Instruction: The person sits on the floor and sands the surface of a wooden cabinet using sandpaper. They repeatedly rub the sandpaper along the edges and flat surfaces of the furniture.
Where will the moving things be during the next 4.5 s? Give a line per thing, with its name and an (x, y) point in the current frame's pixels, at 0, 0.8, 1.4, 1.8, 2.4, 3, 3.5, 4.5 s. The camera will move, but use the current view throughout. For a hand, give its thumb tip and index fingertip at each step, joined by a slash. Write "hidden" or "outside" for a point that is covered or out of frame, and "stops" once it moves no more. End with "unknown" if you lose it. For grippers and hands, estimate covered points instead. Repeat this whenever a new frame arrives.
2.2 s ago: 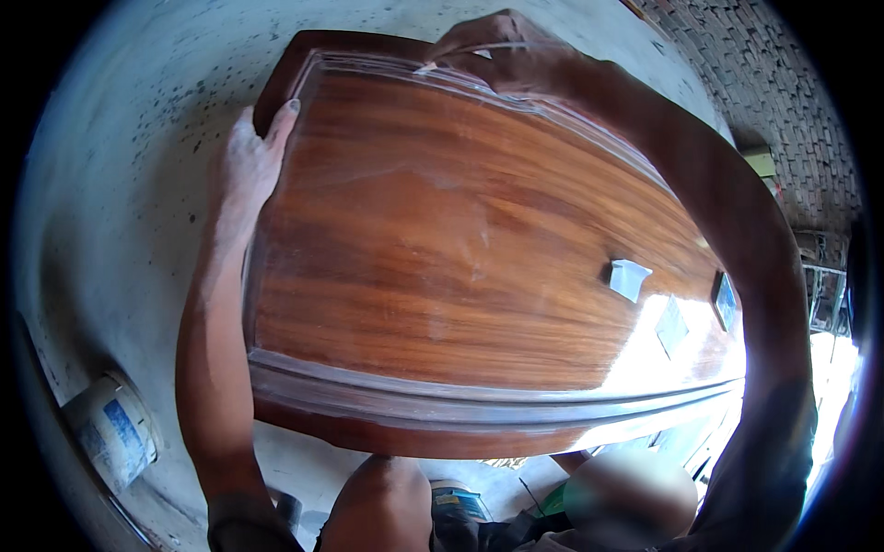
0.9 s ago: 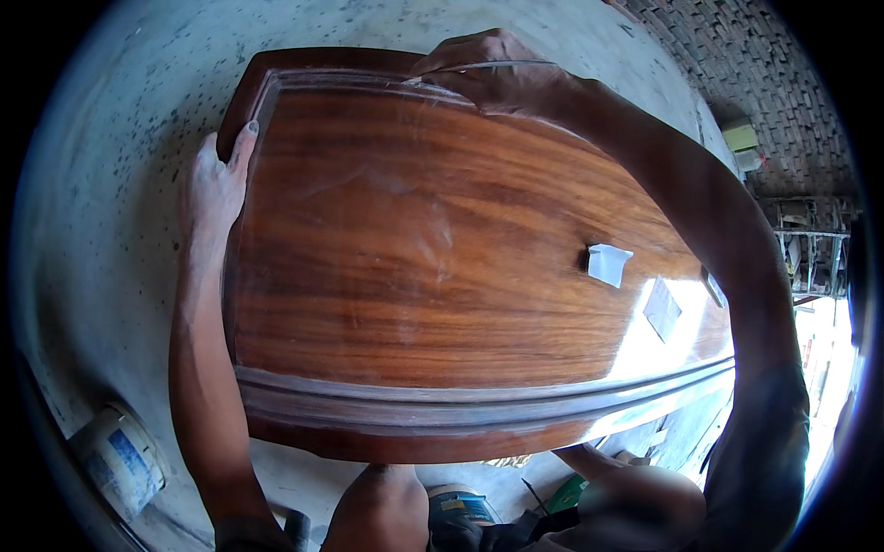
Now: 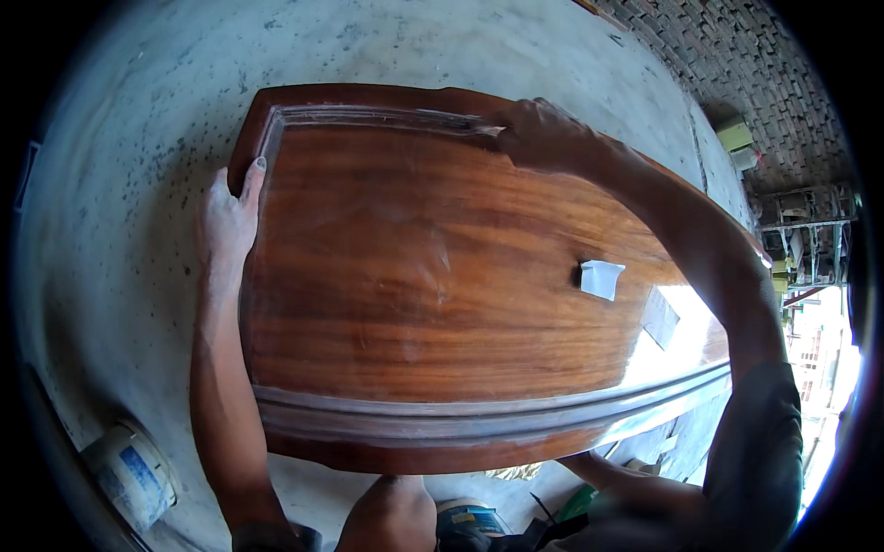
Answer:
thin metal scraper blade: (500, 131) (447, 199) (447, 198) (453, 190) (493, 185) (506, 184) (519, 197) (639, 225)
left hand: (261, 160)/(237, 173) (261, 162)/(233, 173) (262, 163)/(236, 172) (260, 163)/(235, 172) (256, 165)/(239, 173) (257, 165)/(238, 172) (256, 165)/(239, 172) (237, 171)/(206, 174)
right hand: (504, 129)/(482, 125) (444, 192)/(430, 158) (452, 191)/(445, 145) (454, 186)/(437, 139) (504, 176)/(467, 135) (511, 184)/(485, 143) (519, 189)/(491, 150) (635, 227)/(634, 189)

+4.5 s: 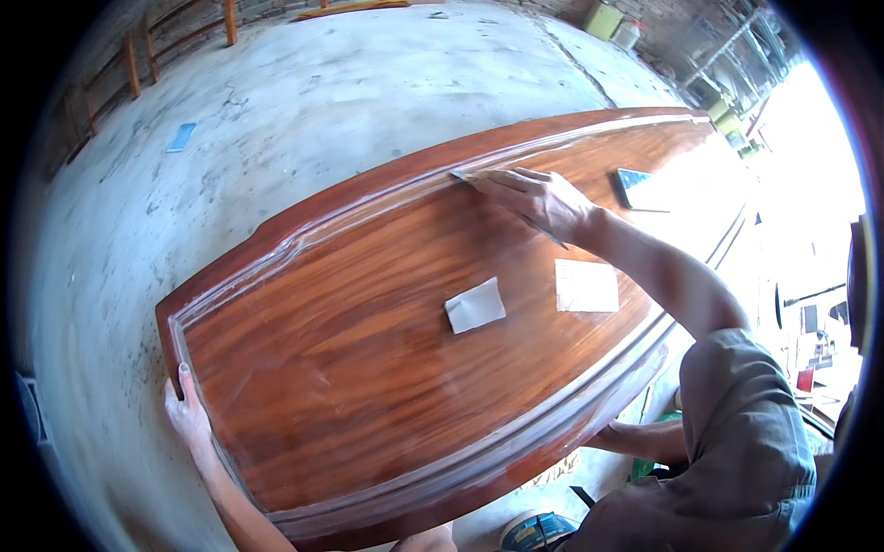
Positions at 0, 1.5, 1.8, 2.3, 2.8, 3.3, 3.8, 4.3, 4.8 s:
thin metal scraper blade: (508, 208) (578, 166) (556, 179) (613, 157) (583, 161) (537, 200) (678, 279) (661, 308) (661, 308)
folded gray-white sandpaper piece: (475, 305) (475, 305) (475, 305) (475, 305) (475, 305) (475, 305) (475, 305) (473, 283) (571, 336)
left hand: (183, 369)/(168, 377) (178, 366)/(173, 371) (181, 363)/(169, 371) (179, 365)/(173, 371) (177, 363)/(173, 371) (182, 358)/(177, 363) (375, 342)/(361, 313) (439, 296)/(433, 282) (528, 321)/(505, 283)
right hand: (509, 211)/(478, 181) (571, 159)/(564, 146) (544, 168)/(534, 154) (604, 148)/(599, 141) (575, 156)/(571, 148) (516, 183)/(504, 161) (665, 306)/(659, 290) (717, 335)/(720, 310) (650, 472)/(659, 460)

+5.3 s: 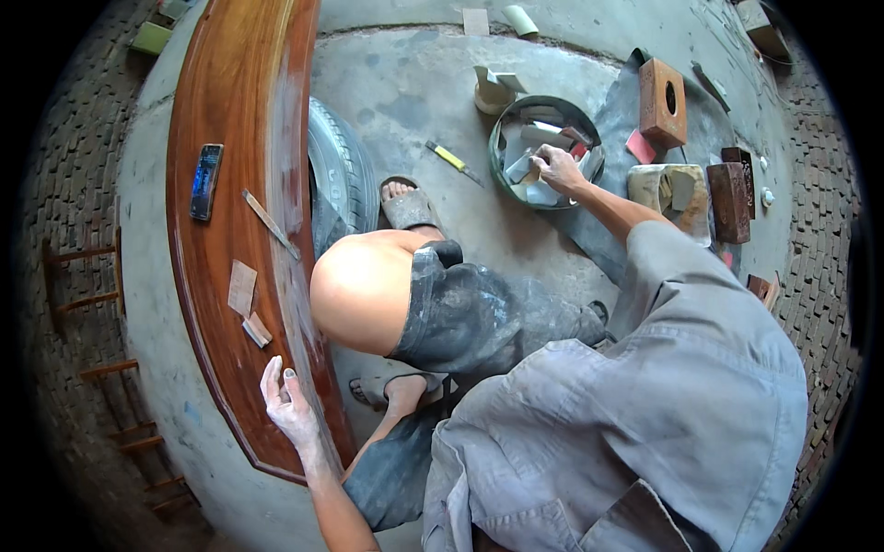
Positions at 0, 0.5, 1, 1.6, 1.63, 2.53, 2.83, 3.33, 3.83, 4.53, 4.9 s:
pale worn sandpaper sheet: (522, 168) (522, 168) (538, 185) (236, 246) (209, 292) (261, 496) (266, 511) (254, 497) (276, 486) (328, 498) (334, 507)
small yellow-green block: hidden hidden hidden (376, 101) (332, 123) hidden hidden (268, 444) hidden hidden hidden
left hand: (285, 372)/(276, 359) (297, 381)/(293, 367) (298, 369)/(296, 356) (274, 405)/(248, 370) (272, 404)/(246, 367) (246, 489)/(232, 448) (243, 491)/(233, 454) (295, 453)/(237, 446) (312, 431)/(262, 430) (347, 483)/(335, 482) (361, 481)/(343, 484)
right hand: (529, 156)/(534, 156) (544, 181)/(547, 159) (549, 184)/(550, 161) (391, 122)/(381, 111) (359, 141)/(342, 135) (253, 429)/(246, 433) (270, 444)/(264, 445) (252, 448)/(262, 440) (281, 434)/(282, 422) (268, 149)/(260, 134) (275, 117)/(273, 97)

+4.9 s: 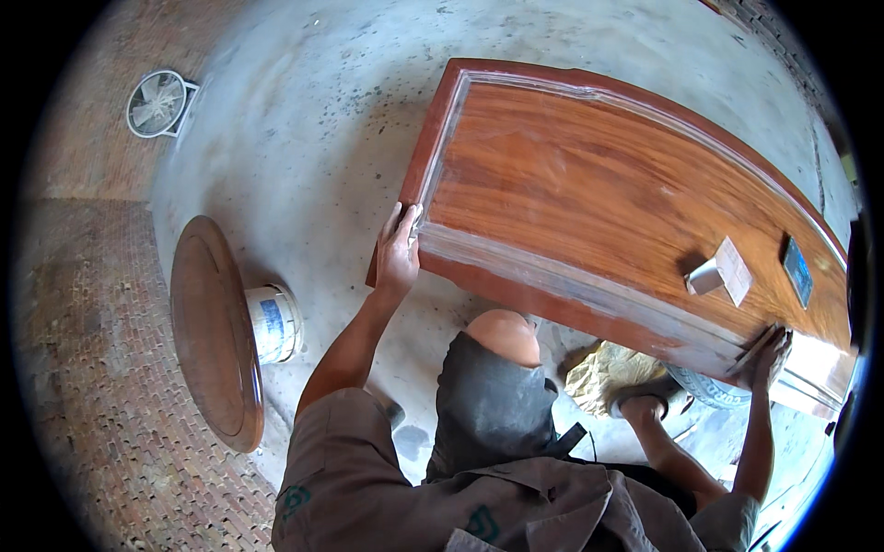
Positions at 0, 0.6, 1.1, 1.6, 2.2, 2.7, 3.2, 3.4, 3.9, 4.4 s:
pale worn sandpaper sheet: (412, 224) (442, 127) (454, 79) (463, 77) (525, 79) (524, 84) (566, 86) (602, 91) (681, 122) (697, 128)
left hand: (414, 236)/(416, 209) (438, 145)/(443, 117) (451, 89)/(460, 72) (464, 86)/(477, 75) (525, 92)/(542, 83) (536, 96)/(551, 88) (578, 97)/(595, 93) (599, 101)/(616, 99) (672, 130)/(687, 130) (692, 139)/(709, 141)
right hand: (782, 331)/(791, 330) (781, 344)/(788, 339) (780, 349)/(786, 344) (780, 351)/(787, 346) (779, 350)/(787, 347) (776, 343)/(785, 339) (776, 353)/(785, 341) stops

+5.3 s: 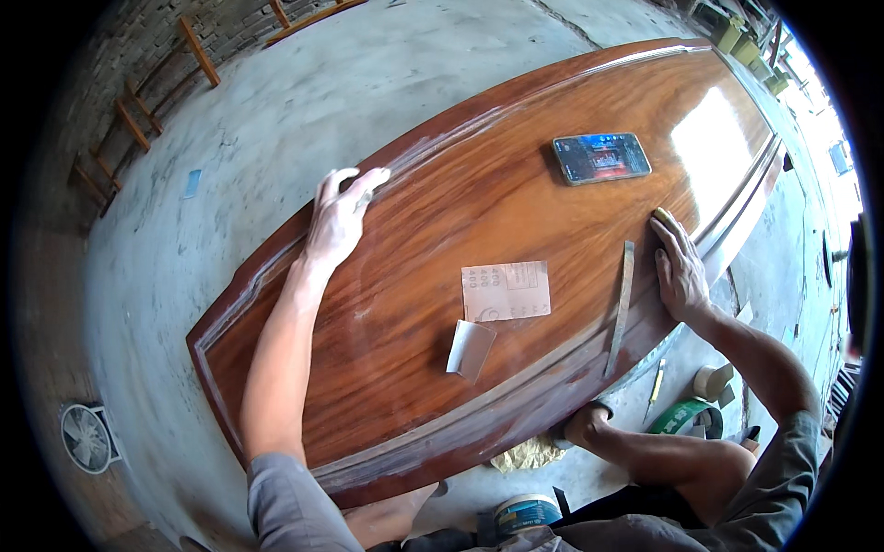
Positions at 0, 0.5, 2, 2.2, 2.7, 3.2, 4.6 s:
pale worn sandpaper sheet: (362, 184) (333, 218) (384, 176) (399, 165) (366, 201) (377, 184) (264, 270)
left hand: (378, 187)/(395, 169) (337, 215)/(346, 189) (382, 182)/(398, 168) (394, 174)/(410, 163) (368, 202)/(383, 188) (376, 196)/(388, 178) (282, 271)/(285, 253)

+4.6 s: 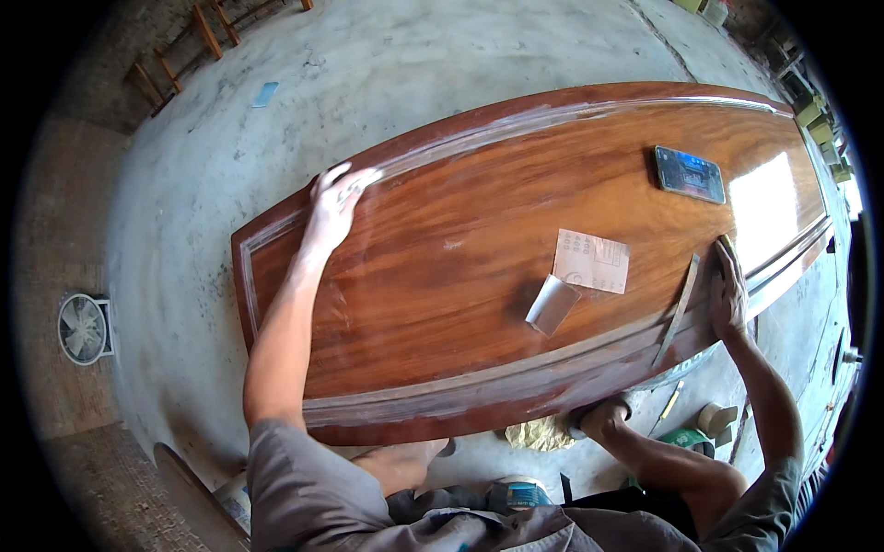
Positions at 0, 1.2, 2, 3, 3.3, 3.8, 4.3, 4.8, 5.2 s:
pale worn sandpaper sheet: (359, 178) (358, 182) (364, 182) (283, 239) (278, 241) (276, 230) (324, 211) (325, 209) (347, 190)
left hand: (376, 184)/(386, 167) (373, 193)/(384, 168) (366, 195)/(373, 177) (281, 245)/(279, 233) (275, 249)/(272, 237) (283, 238)/(286, 223) (324, 218)/(331, 205) (334, 209)/(343, 193) (349, 203)/(359, 184)

